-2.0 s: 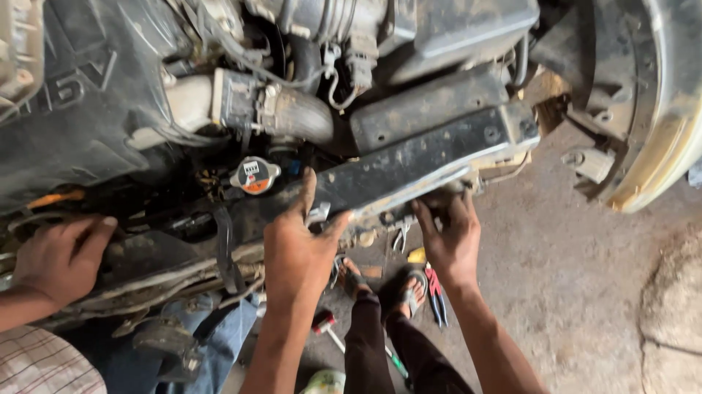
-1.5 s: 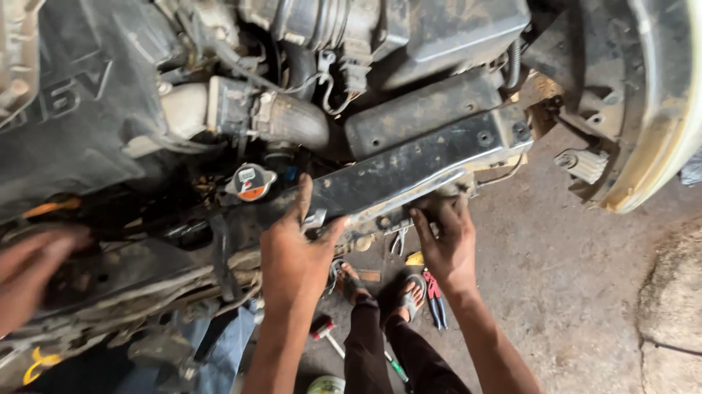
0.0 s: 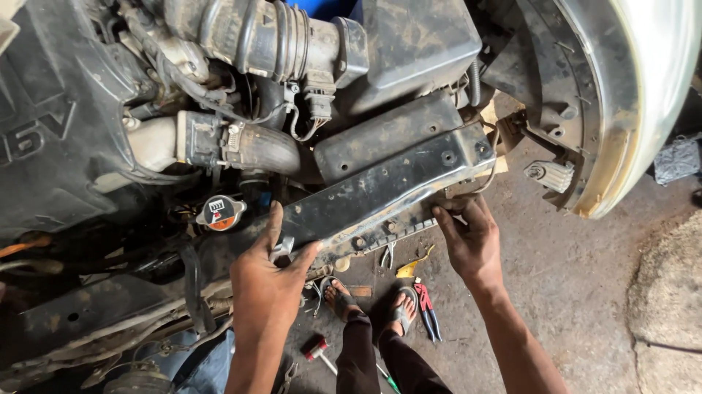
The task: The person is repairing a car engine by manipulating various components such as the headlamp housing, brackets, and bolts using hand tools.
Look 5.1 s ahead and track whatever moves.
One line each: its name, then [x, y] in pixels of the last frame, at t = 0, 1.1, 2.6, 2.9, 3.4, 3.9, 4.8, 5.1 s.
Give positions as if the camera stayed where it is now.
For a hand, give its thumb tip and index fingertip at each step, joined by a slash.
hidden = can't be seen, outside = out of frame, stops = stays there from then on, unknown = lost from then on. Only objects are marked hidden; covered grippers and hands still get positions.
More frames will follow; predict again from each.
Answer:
black round car horn: [140, 381] [140, 381] [140, 381] [140, 381] [140, 381] [140, 381] outside outside
left hand: [315, 243]/[274, 202] [315, 244]/[275, 202] [249, 353]/[277, 357] outside/[241, 388] outside outside outside outside
right hand: [434, 207]/[445, 209] [431, 207]/[438, 207] [425, 211]/[437, 205] [426, 218]/[441, 219] [437, 230]/[456, 225] [423, 234]/[429, 224] outside outside

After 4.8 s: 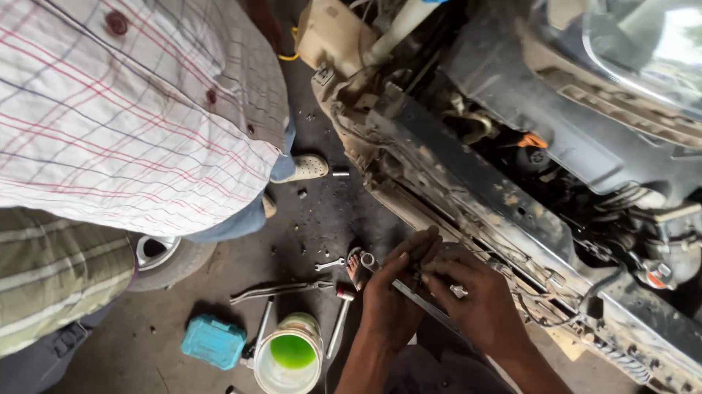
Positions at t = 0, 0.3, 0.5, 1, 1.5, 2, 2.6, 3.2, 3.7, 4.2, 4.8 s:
long silver ring spanner: [419, 301] [415, 301] [410, 293] [387, 262] [416, 244] [411, 245] [415, 242] [420, 246] [420, 238] stops
black round car horn: [446, 248] [453, 253] [449, 253] [439, 263] [452, 288] stops
left hand: [404, 257]/[425, 233] [399, 257]/[419, 235] [394, 254]/[408, 241] [387, 212]/[398, 215] [406, 190]/[419, 202] [405, 192]/[418, 202] [405, 191]/[418, 207] [409, 193]/[423, 194] [408, 189]/[424, 196] [408, 191]/[424, 202] [407, 188]/[423, 208]
right hand: [428, 283]/[428, 268] [431, 269]/[431, 261] [444, 264]/[439, 263] [447, 231]/[432, 223] [424, 212]/[419, 196] [432, 201]/[431, 189] [420, 194]/[415, 183] [416, 193]/[414, 182] stops

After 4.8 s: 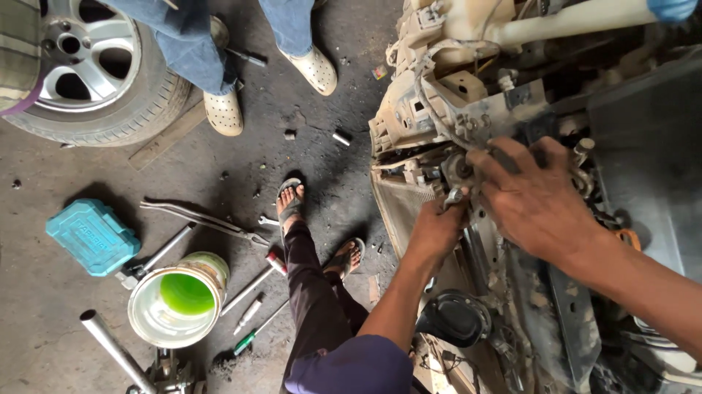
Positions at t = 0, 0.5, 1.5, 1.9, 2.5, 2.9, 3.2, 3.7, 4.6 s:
left hand: [467, 192]/[467, 220] [466, 188]/[470, 210] [463, 184]/[465, 213] [464, 185]/[466, 212] [463, 181]/[463, 210] [462, 182]/[459, 212] [459, 184]/[460, 212] [461, 186]/[460, 213] [463, 179]/[464, 205]
right hand: [490, 202]/[490, 188] [487, 199]/[489, 182] [483, 202]/[490, 183] [485, 206]/[488, 180] [481, 198]/[484, 180] [483, 202]/[484, 179] [480, 207]/[482, 177] [481, 209]/[482, 180] [485, 196]/[483, 171]

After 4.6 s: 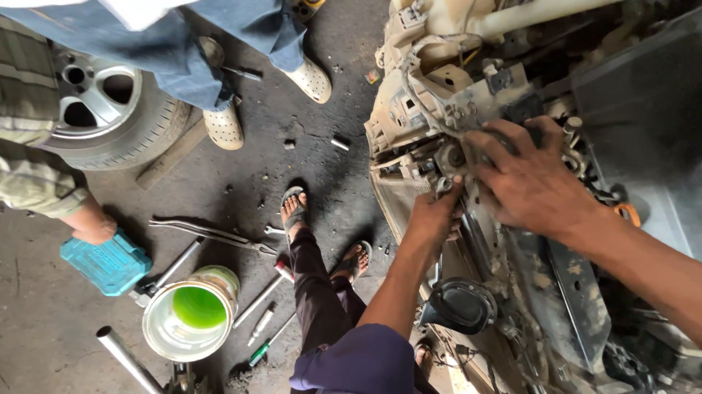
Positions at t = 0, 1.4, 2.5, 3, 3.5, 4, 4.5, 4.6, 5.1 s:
long silver ring spanner: [440, 243] [405, 263] [432, 243] [432, 243] [430, 243] [424, 241] stops
left hand: [460, 180]/[461, 206] [426, 206]/[445, 223] [460, 194]/[461, 207] [458, 195]/[461, 211] [460, 195]/[461, 208] [448, 202]/[443, 208] [446, 188]/[446, 199] [444, 189]/[446, 200] [450, 198]/[449, 206]
right hand: [481, 197]/[479, 171] [496, 242]/[487, 226] [472, 218]/[475, 203] [470, 213]/[480, 196] [474, 212]/[479, 198] [475, 204]/[465, 187] [473, 199]/[468, 192] [479, 202]/[469, 191] [472, 211]/[463, 185]

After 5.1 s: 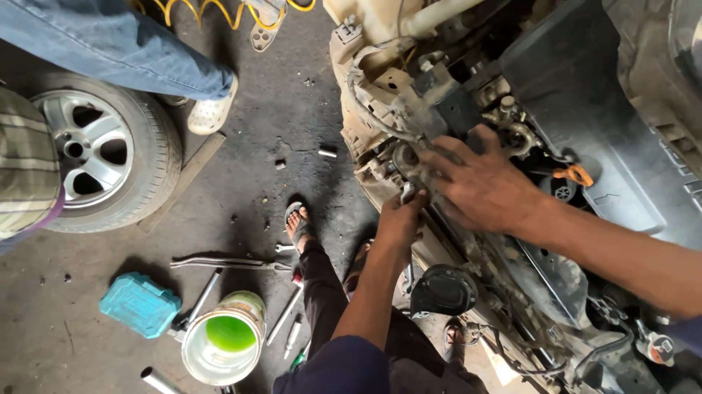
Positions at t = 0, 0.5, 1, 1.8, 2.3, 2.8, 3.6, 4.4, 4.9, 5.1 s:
long silver ring spanner: [409, 241] [412, 242] [410, 244] [445, 269] outside outside hidden hidden hidden hidden
left hand: [425, 193]/[427, 201] [426, 196]/[428, 201] [425, 195]/[426, 202] [455, 208]/[467, 208] unknown
right hand: [446, 206]/[432, 182] [444, 206]/[435, 183] [456, 196]/[441, 184] [488, 265]/[488, 257] outside outside outside outside outside outside

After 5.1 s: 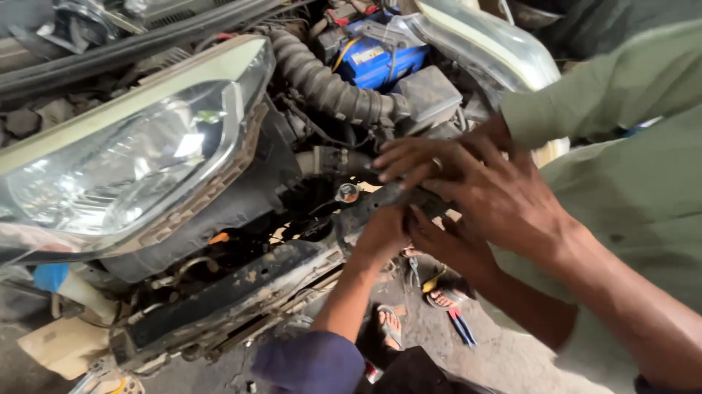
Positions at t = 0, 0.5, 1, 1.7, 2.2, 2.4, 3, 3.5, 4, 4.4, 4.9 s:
dark T-handle socket wrench: hidden [420, 180] [432, 195] [448, 217] [440, 208] [442, 207] [418, 183] [406, 172] [425, 183] [422, 183] [439, 179]
left hand: [412, 215]/[421, 197] [396, 205]/[405, 200] [402, 198]/[415, 197] [411, 210]/[415, 204] [418, 206]/[423, 196] [419, 205]/[424, 194] [406, 209]/[403, 205] [411, 198]/[403, 194] [414, 207]/[425, 197] [415, 208]/[423, 202] [442, 197]/[440, 200]
right hand: [441, 196]/[414, 177] [444, 200]/[433, 173] [403, 202]/[413, 184] [477, 161]/[469, 138] [457, 210]/[416, 175] [453, 203]/[426, 173] [412, 188]/[433, 168] [415, 182]/[409, 161] [421, 193]/[438, 162] [428, 182]/[432, 152] [452, 174]/[446, 157]

